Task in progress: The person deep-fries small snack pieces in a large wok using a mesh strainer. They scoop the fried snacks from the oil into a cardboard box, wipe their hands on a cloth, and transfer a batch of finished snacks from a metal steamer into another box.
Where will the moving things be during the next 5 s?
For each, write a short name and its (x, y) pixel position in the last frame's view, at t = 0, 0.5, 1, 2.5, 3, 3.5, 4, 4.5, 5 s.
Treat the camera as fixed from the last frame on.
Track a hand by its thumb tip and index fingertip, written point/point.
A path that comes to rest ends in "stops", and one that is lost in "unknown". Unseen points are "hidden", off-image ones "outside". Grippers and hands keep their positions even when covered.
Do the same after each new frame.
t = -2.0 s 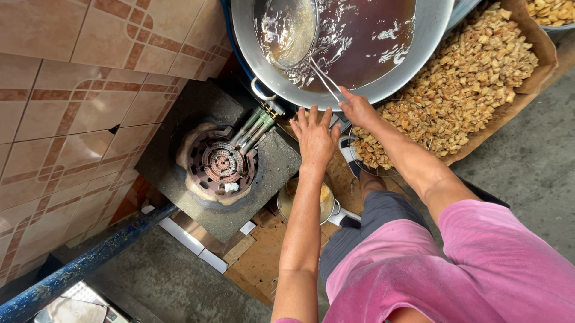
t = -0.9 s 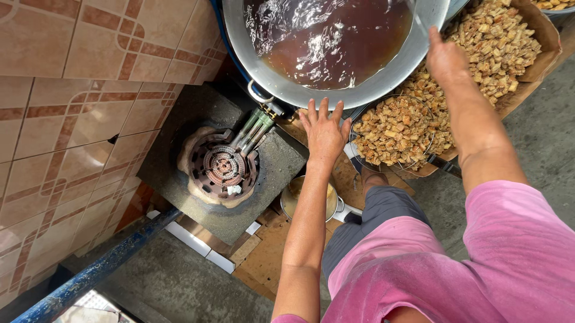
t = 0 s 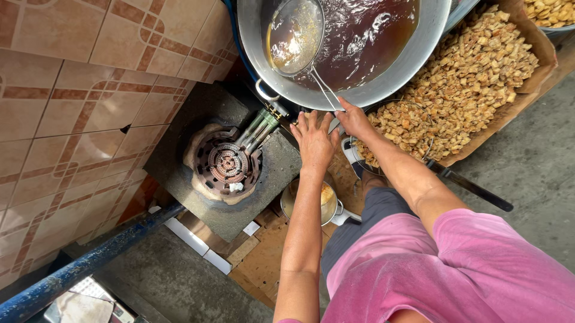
small fine-mesh strainer: (296, 39) (293, 46) (300, 48) (288, 117) (300, 164) (304, 175) (305, 175) (303, 165) (303, 165)
left hand: (336, 130)/(328, 114) (330, 136)/(319, 120) (333, 137)/(324, 120) (323, 206)/(312, 192) (330, 236)/(321, 227) (330, 231)/(320, 225) (330, 231)/(321, 226) (348, 237)/(336, 225) (416, 240)/(406, 223)
right hand: (336, 112)/(340, 96) (347, 119)/(349, 102) (356, 116)/(356, 98) (339, 196)/(335, 182) (337, 216)/(331, 205) (329, 196)/(317, 189) (325, 202)/(316, 192) (359, 207)/(359, 196) (441, 202)/(444, 188)

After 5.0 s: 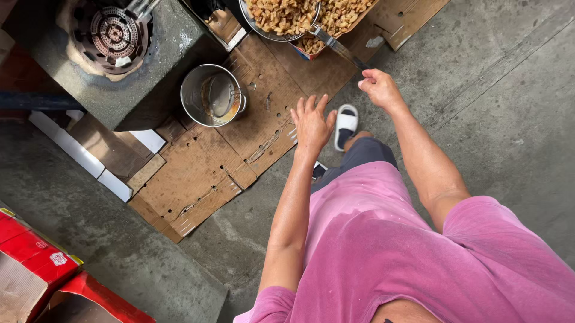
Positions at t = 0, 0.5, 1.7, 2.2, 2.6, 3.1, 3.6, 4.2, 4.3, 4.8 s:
large wire skimmer with dark handle: (315, 30) (315, 30) (318, 53) (334, 49) outside outside outside outside outside outside
heaped batch of fried snack pieces: (281, 13) (281, 13) (310, 37) (327, 14) outside outside outside hidden hidden hidden
left hand: (334, 114)/(325, 96) (363, 90)/(356, 85) (359, 90)/(348, 97) (370, 99)/(359, 104) (376, 60)/(363, 64) (360, 8)/(351, 16) (366, 5)/(348, 4) (373, 9)/(367, 11) (372, 6)/(365, 8) outside
right hand: (360, 84)/(364, 73) (362, 75)/(369, 64) (333, 79)/(337, 77) (346, 83)/(350, 81) (353, 34)/(357, 33) outside outside outside outside outside

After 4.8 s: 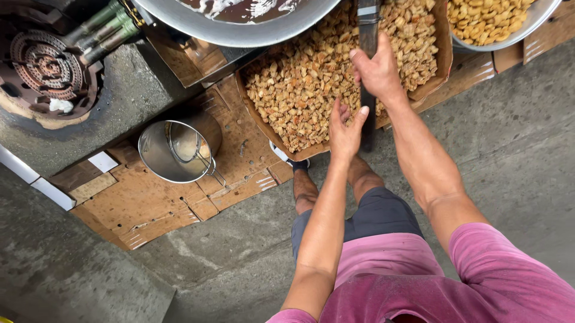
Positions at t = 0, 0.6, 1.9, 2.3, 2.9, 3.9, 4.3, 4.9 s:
large wire skimmer with dark handle: (367, 11) (241, 63) (223, 70) (241, 75) (214, 14) (216, 16) (222, 27) (238, 54)
handful of fried snack pieces: hidden hidden hidden (319, 85) hidden outside outside hidden
left hand: (364, 110)/(336, 99) (289, 152)/(284, 146) (274, 149)/(273, 145) (279, 156)/(277, 152) (262, 121)/(252, 112) (264, 118)/(257, 109) (267, 124)/(260, 116) (276, 142)/(269, 135)
right hand: (352, 49)/(364, 42) (289, 77)/(317, 41) (295, 96)/(306, 69) (321, 79)/(325, 66) outside (290, 105)/(307, 71) (297, 121)/(308, 95) (312, 88)/(311, 78)

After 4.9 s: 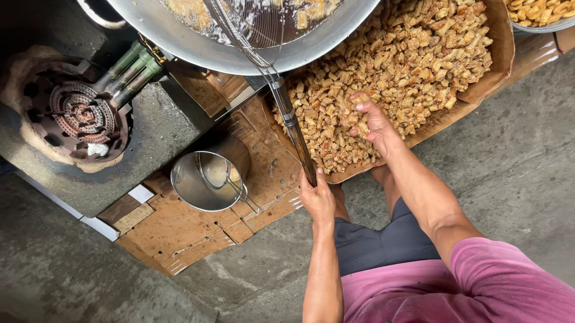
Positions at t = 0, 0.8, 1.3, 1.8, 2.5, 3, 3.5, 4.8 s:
large wire skimmer with dark handle: (275, 82) (222, 18) (239, 48) (251, 72) (263, 82) (279, 88) (223, 5) (252, 78)
left hand: (318, 169)/(311, 161) (282, 133)/(263, 122) (291, 149)/(277, 139) (300, 164)/(293, 155) (306, 174)/(298, 164) (316, 180)/(305, 170) (276, 129)/(258, 117) (294, 170)/(284, 159)
right hand: (354, 107)/(351, 97) (371, 56)/(392, 33) (321, 115)/(332, 89) (328, 121)/(336, 84) (322, 131)/(329, 99) (337, 109)/(327, 92) unknown

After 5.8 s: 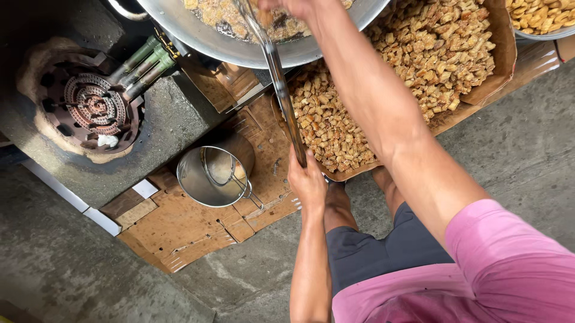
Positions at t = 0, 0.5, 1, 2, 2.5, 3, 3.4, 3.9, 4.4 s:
large wire skimmer with dark handle: (269, 47) (255, 14) (268, 60) (282, 80) (282, 76) outside (256, 27) (269, 60) (270, 59)
left hand: (307, 152)/(295, 140) (296, 131)/(279, 120) (310, 157)/(300, 146) (321, 170)/(313, 159) (324, 169)/(315, 159) (292, 123)/(275, 110) (301, 135)/(287, 124) (314, 155)/(306, 146) (318, 154)/(311, 145)

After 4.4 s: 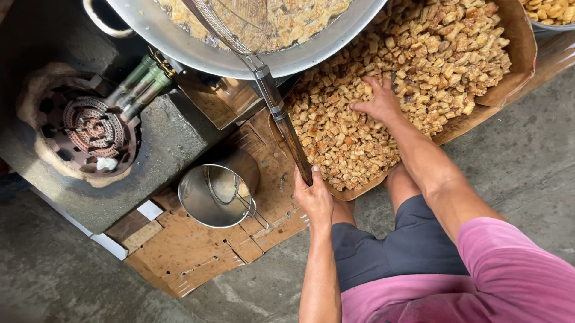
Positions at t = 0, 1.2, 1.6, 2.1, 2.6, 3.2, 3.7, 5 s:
large wire skimmer with dark handle: (261, 72) (245, 24) (237, 39) (244, 61) (260, 72) (265, 83) (240, 22) (244, 61)
left hand: (315, 166)/(308, 156) (293, 144)/(277, 131) (288, 153)/(272, 140) (297, 167)/(286, 154) (307, 173)/(298, 163) (311, 184)/(301, 172) (291, 146)/(274, 133) (299, 164)/(289, 152)
right hand: (351, 110)/(367, 79) outside (347, 92)/(384, 59) (327, 120)/(346, 89) (334, 121)/(340, 94) (347, 75)/(339, 69) outside (328, 138)/(328, 105)

